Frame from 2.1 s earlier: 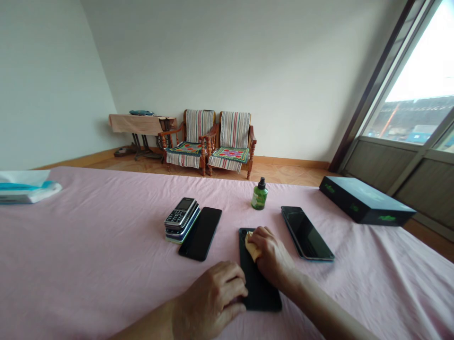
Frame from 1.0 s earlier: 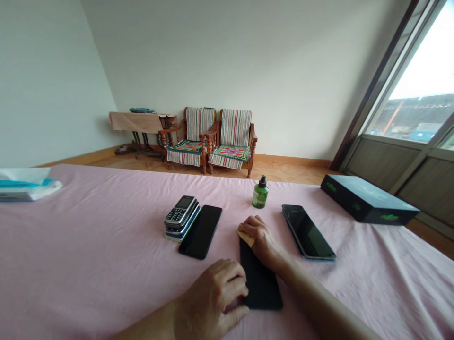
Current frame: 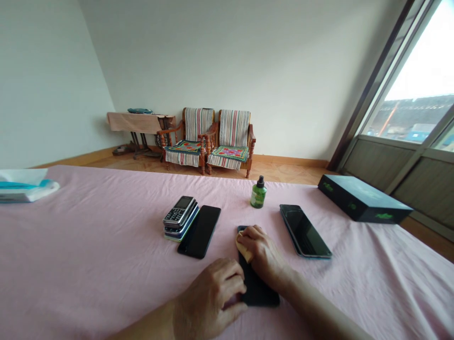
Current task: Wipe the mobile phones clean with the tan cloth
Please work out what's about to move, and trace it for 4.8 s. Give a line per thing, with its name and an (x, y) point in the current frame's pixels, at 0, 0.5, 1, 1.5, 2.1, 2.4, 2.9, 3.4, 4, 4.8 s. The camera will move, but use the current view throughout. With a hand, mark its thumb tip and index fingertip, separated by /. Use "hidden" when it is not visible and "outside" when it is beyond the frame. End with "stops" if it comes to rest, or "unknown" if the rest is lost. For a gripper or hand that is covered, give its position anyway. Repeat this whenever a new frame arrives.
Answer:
tan cloth: (243, 248) (251, 300) (276, 305) (270, 286) (255, 237) (252, 237) (251, 236) (244, 235) (263, 255) (265, 260)
left hand: (244, 307)/(247, 298) (240, 304)/(236, 286) (245, 314)/(251, 279) stops
right hand: (242, 244)/(239, 252) (241, 289)/(236, 299) (268, 291)/(263, 298) (265, 279)/(257, 282) (257, 232)/(246, 233) (254, 234)/(242, 234) (255, 235)/(243, 232) (248, 231)/(240, 238) (266, 253)/(252, 249) (263, 254)/(250, 250)

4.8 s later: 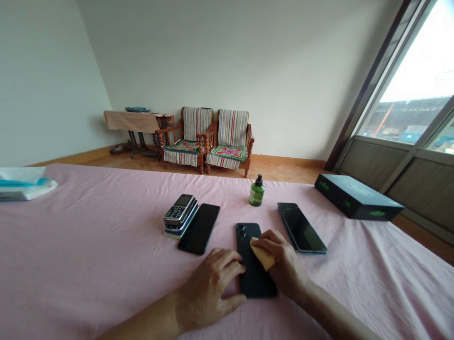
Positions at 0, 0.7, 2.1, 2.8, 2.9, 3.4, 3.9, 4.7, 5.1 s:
tan cloth: (263, 255) (254, 274) (259, 265) (282, 243) (279, 255) (322, 232) (335, 232) (328, 228) (324, 232)
dark blue smartphone: (254, 260) (252, 256) (242, 251) (231, 255) (230, 256) (269, 245) hidden hidden (301, 227)
left hand: (243, 303)/(250, 275) (240, 299)/(243, 272) (238, 277)/(237, 236) (229, 243)/(223, 251) (229, 243)/(222, 252) (261, 233)/(259, 240) unknown
right hand: (261, 250)/(249, 246) (249, 268)/(234, 264) (243, 248)/(241, 250) (270, 232)/(265, 232) (270, 237)/(265, 239) (323, 221)/(315, 215) (334, 219)/(329, 217) (324, 220)/(319, 217) (322, 230)/(317, 220)

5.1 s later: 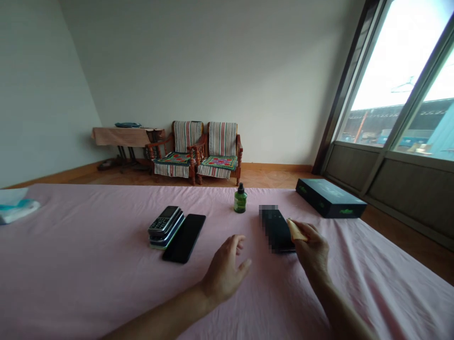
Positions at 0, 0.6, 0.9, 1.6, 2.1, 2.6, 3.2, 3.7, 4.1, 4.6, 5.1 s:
tan cloth: (296, 232) (291, 233) (290, 233) (281, 238) (279, 239) (243, 271) (235, 238) (232, 246) (233, 254) (220, 237) (223, 288)
black smartphone: (185, 237) (185, 237) (188, 239) (213, 240) (226, 250) (227, 252) (226, 253) (225, 254) (226, 253) (226, 256) (223, 252)
left hand: (246, 261)/(246, 240) (189, 258)/(186, 236) (189, 253)/(191, 230) (211, 239)/(202, 218) (224, 230)/(219, 211) (214, 289)/(223, 285) (212, 285)/(221, 291) (213, 284)/(220, 291) (214, 285)/(218, 292) (214, 284)/(216, 293) (204, 273)/(213, 277)
right hand: (293, 230)/(290, 221) (291, 237)/(285, 224) (292, 239)/(284, 224) (282, 240)/(273, 228) (280, 241)/(271, 228) (240, 264)/(230, 262) (232, 234)/(226, 237) (231, 242)/(221, 244) (227, 248)/(221, 252) (215, 233)/(211, 237) (214, 283)/(205, 286)

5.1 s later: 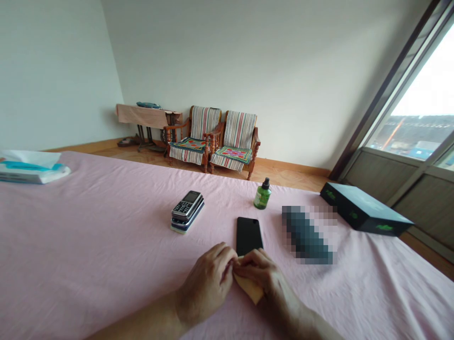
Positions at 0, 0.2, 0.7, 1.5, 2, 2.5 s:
tan cloth: (248, 285) (260, 295) (251, 296) (242, 236) (239, 222) (268, 227)
left hand: (228, 265)/(238, 271) (227, 266)/(238, 272) (225, 271)/(240, 278) (240, 284)/(247, 284) (244, 284)/(254, 273) (243, 283)/(255, 272)
right hand: (239, 278)/(229, 278) (249, 285)/(239, 287) (243, 286)/(235, 291) (242, 230)/(234, 233) (245, 220)/(236, 222) (270, 224)/(261, 224)

